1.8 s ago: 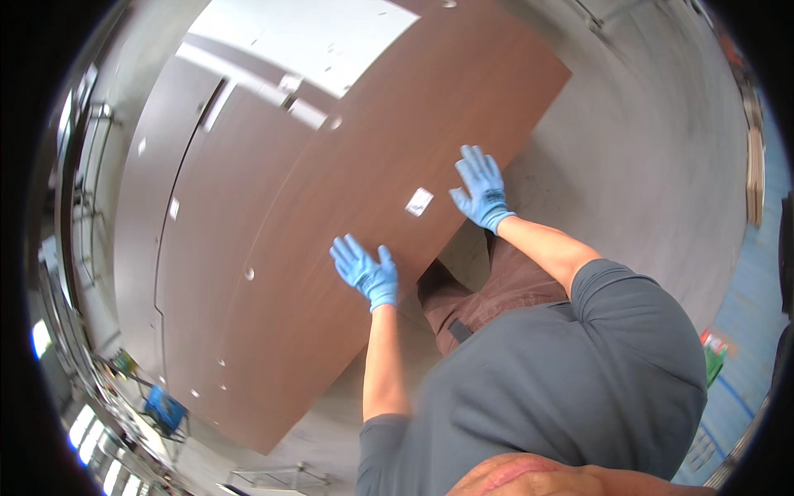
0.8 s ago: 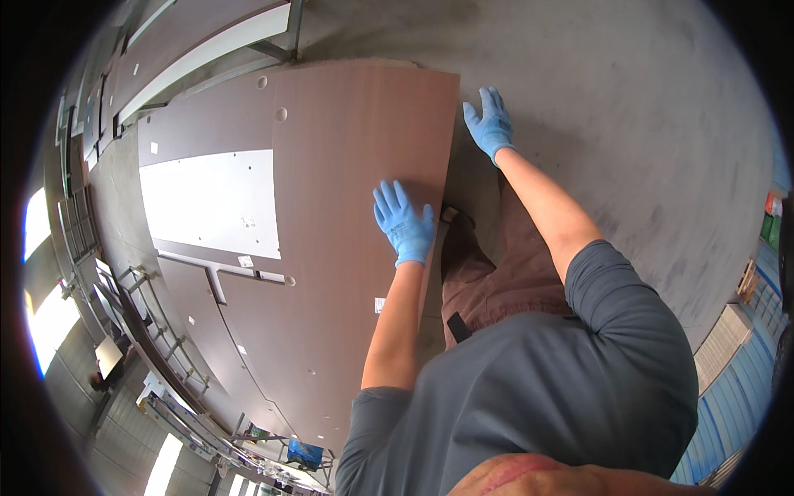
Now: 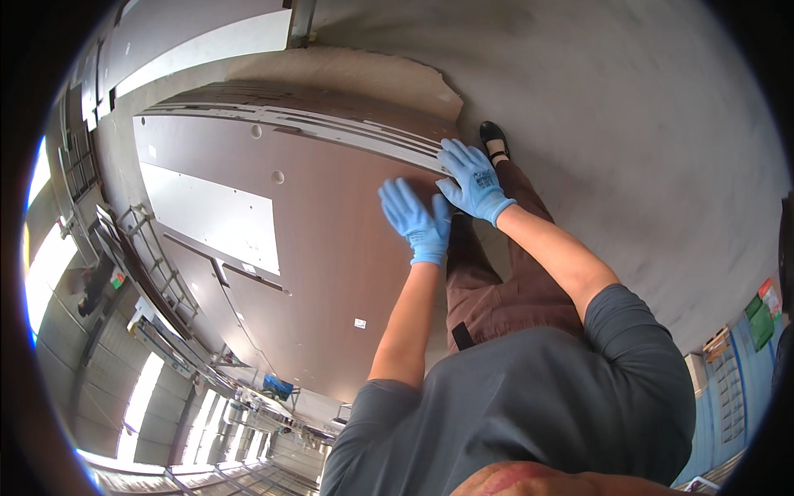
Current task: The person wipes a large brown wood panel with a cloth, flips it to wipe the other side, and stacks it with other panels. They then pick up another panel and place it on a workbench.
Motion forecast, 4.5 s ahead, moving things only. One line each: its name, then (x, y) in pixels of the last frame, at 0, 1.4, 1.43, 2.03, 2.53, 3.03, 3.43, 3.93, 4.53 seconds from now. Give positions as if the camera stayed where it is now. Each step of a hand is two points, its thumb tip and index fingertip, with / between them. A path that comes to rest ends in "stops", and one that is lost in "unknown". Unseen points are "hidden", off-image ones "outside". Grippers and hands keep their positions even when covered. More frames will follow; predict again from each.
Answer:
right hand: (443, 180)/(443, 156) (380, 140)/(388, 140) (380, 140)/(388, 139) (381, 141)/(388, 137) (379, 140)/(389, 133) (380, 136)/(388, 131) (380, 137)/(388, 134) (383, 145)/(387, 136) (421, 163)/(424, 142)

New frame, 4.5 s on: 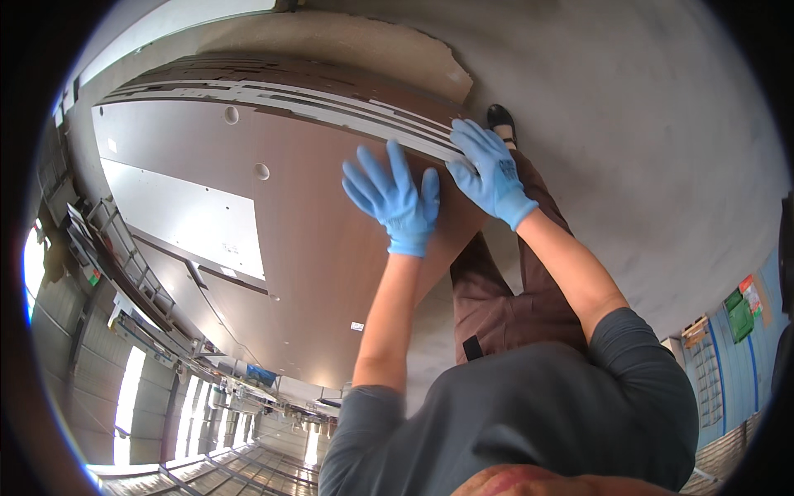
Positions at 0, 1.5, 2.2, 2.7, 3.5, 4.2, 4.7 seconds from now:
left hand: (432, 171)/(389, 144) (436, 150)/(422, 145) (413, 146)/(343, 136) (412, 142)/(342, 132) (469, 216)/(440, 190) unknown
right hand: (451, 160)/(454, 134) (462, 178)/(463, 156) (461, 179)/(462, 155) (480, 181)/(500, 165) (480, 178)/(497, 159) (472, 184)/(496, 165) (473, 183)/(498, 165)

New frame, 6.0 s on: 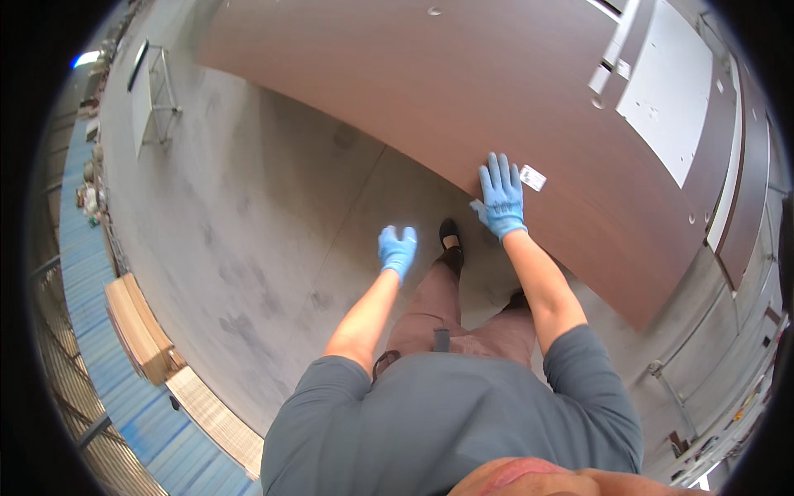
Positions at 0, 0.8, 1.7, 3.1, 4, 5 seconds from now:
left hand: (409, 229)/(392, 227) (333, 197)/(334, 205) (237, 189)/(245, 195) (160, 123)/(165, 127) (151, 100)/(154, 104) (164, 23)/(163, 27)
right hand: (476, 207)/(483, 168) (377, 134)/(365, 117) (259, 81)/(251, 62) (193, 74)/(203, 70) (163, 45)/(170, 43) (165, 29)/(169, 31)

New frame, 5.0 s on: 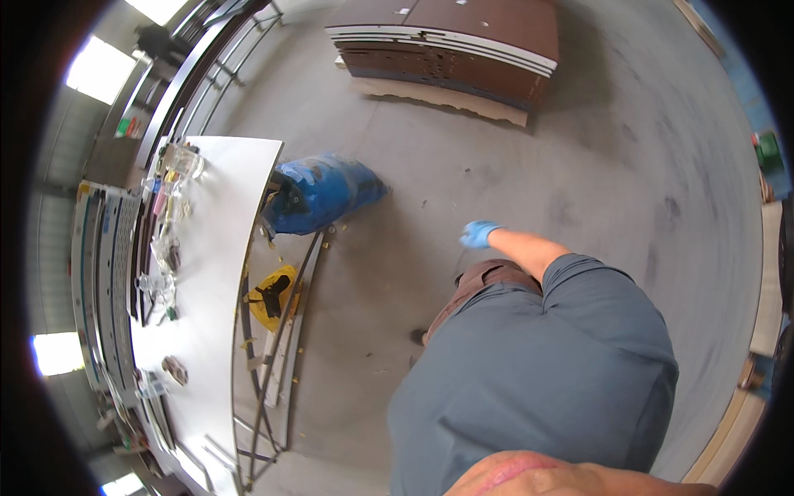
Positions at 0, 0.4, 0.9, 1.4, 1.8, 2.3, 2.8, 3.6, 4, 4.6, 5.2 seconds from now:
left hand: (393, 376)/(403, 380) (338, 360)/(344, 368) (346, 323)/(351, 330) (314, 273)/(313, 277) (278, 135)/(264, 130) (282, 141)/(271, 142) (284, 122)/(274, 125) (327, 93)/(323, 104) (325, 92)/(322, 104) (266, 112)/(269, 122) (250, 62)/(252, 64)
right hand: (463, 242)/(467, 239) (485, 298)/(493, 296) (449, 261)/(455, 262) (435, 222)/(446, 225) (435, 186)/(445, 194) (414, 73)/(423, 80) (356, 56)/(366, 59) (328, 31)/(332, 31) (344, 40)/(351, 41) (320, 29)/(327, 33) (319, 23)/(325, 28)

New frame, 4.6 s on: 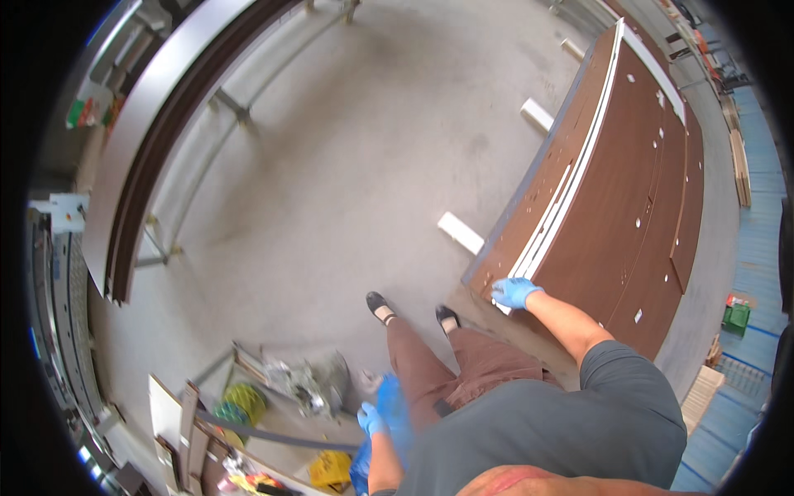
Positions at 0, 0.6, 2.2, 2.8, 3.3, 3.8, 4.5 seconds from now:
left hand: (363, 401)/(363, 405) (299, 210)/(304, 221) outside outside outside outside outside
right hand: (495, 293)/(496, 291) (491, 242)/(490, 248) (583, 27)/(582, 35) (571, 16)/(571, 19) outside outside outside

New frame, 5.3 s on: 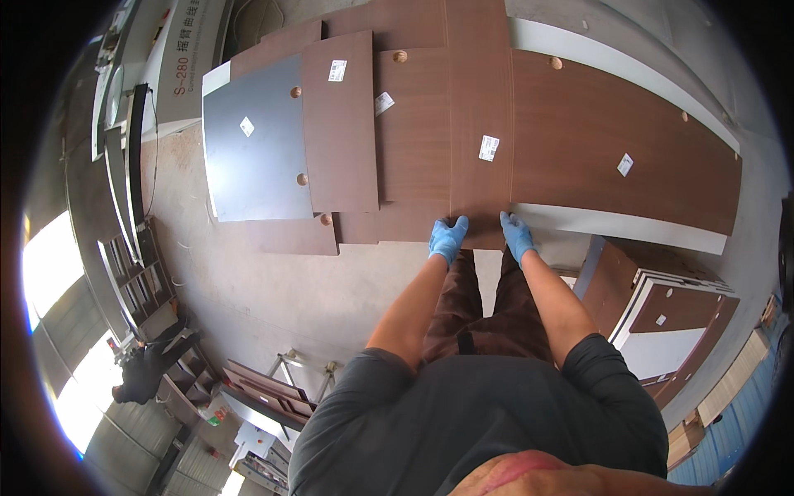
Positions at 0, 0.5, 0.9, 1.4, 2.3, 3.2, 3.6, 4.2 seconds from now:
narrow brown wood panel with white label: (480, 117) (482, 117) (483, 117) (483, 121) (477, 107) (410, 119) stops
left hand: (465, 217)/(447, 222) (464, 215)/(450, 221) (472, 219)/(449, 225) (475, 223)/(449, 224) (439, 199)/(448, 227) (383, 216)/(392, 238) (388, 215)/(395, 235) (384, 217)/(388, 234)
right hand: (501, 212)/(505, 216) (497, 207)/(501, 212) (492, 211)/(504, 212) (490, 212)/(502, 210) (500, 204)/(497, 224) (435, 215)/(445, 231) (438, 215)/(448, 230) (442, 223)/(450, 234)

